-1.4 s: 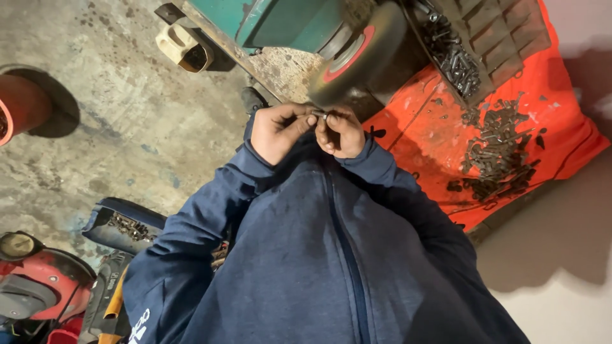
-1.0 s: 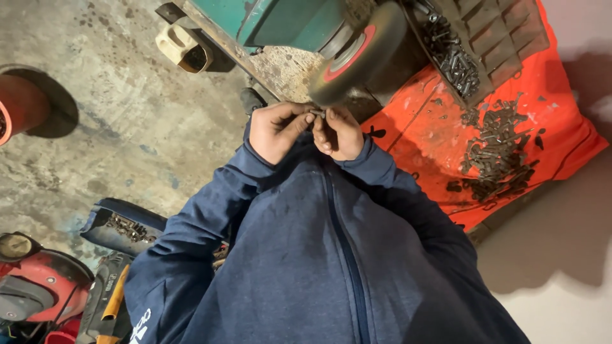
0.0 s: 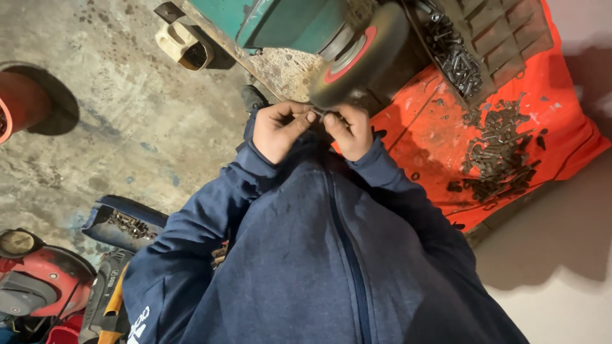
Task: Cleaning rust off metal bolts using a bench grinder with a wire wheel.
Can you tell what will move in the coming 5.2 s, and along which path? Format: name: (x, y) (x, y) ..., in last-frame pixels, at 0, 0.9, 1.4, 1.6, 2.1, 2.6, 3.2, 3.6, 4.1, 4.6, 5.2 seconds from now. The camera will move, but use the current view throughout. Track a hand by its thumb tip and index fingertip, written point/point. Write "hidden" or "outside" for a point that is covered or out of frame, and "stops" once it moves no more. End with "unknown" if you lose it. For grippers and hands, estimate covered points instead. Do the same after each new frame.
small metal bolt: (319, 113) (313, 104) (314, 101) (315, 102) (312, 99) (351, 98) hidden hidden hidden hidden hidden
rusty metal bolt: hidden hidden hidden hidden hidden hidden hidden hidden (503, 109) (442, 133) (339, 136)
left hand: (310, 116)/(313, 116) (308, 109)/(306, 107) (309, 106)/(305, 107) (310, 108)/(306, 107) (307, 106)/(302, 108) (313, 117)/(300, 121) (347, 152)/(344, 157) (378, 160)/(377, 159) (369, 164)/(358, 174) (372, 146)/(368, 152) (329, 137)/(332, 128)
right hand: (325, 117)/(323, 113) (317, 108)/(318, 112) (321, 105)/(318, 117) (323, 106)/(316, 115) (319, 106)/(312, 115) (360, 101)/(353, 98) (496, 117)/(503, 116) (502, 141)/(511, 136) (503, 112)/(508, 109) (447, 140)/(441, 132) (339, 146)/(348, 130)

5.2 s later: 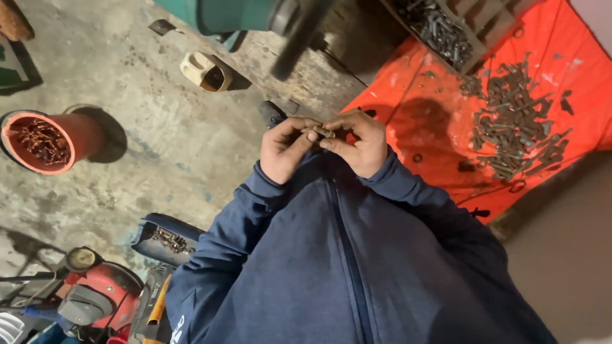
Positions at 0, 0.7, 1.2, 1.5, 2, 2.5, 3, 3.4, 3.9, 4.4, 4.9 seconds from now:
rusty metal bolt: (323, 132) (284, 101) (287, 102) (286, 101) (285, 103) (287, 103) (282, 101) (283, 102) (286, 105) (280, 102) (289, 103)
left hand: (313, 135)/(316, 125) (274, 104)/(279, 104) (276, 104)/(280, 105) (275, 104)/(279, 105) (278, 105)/(282, 106) (280, 107)/(282, 109) (274, 105)/(276, 107) (274, 104)/(276, 107) (275, 107)/(280, 106) (271, 103)/(275, 105) (279, 105)/(281, 110)
right hand: (324, 141)/(331, 125) (291, 108)/(290, 107) (294, 107)/(293, 104) (290, 105)/(294, 103) (292, 105)/(295, 97) (294, 105)/(297, 99) (289, 101)/(291, 95) (291, 102)/(292, 96) (287, 108)/(292, 98) (282, 105)/(285, 103) (288, 106)/(293, 108)

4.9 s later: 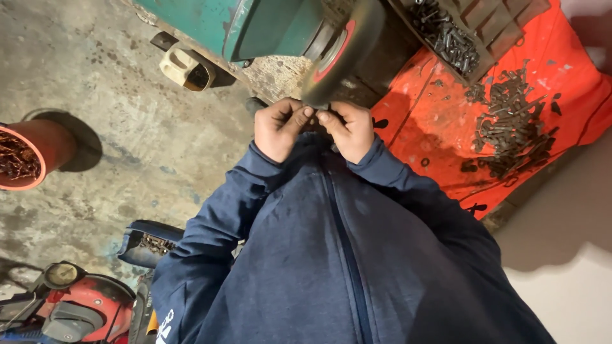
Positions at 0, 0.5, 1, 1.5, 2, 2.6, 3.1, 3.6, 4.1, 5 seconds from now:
right hand: (319, 111)/(321, 113) (322, 111)/(325, 108) (317, 111)/(322, 104) (313, 112)/(313, 113) (316, 112)/(316, 114) (315, 107)/(320, 98) (322, 106)/(326, 99) (323, 112)/(329, 109) (316, 115)/(318, 112) (317, 118)/(316, 111)

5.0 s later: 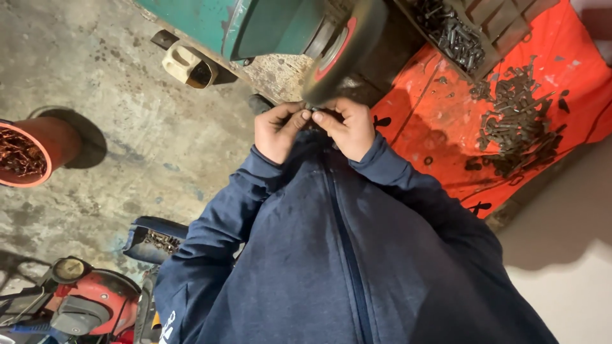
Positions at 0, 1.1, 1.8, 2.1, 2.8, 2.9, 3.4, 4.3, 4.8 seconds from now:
right hand: (317, 115)/(315, 108) (319, 107)/(316, 114) (323, 103)/(318, 115) (324, 102)/(317, 113) (325, 100)/(322, 116) (324, 99)/(321, 115) (323, 97)/(321, 115) (318, 109)/(318, 112) (324, 105)/(318, 116)

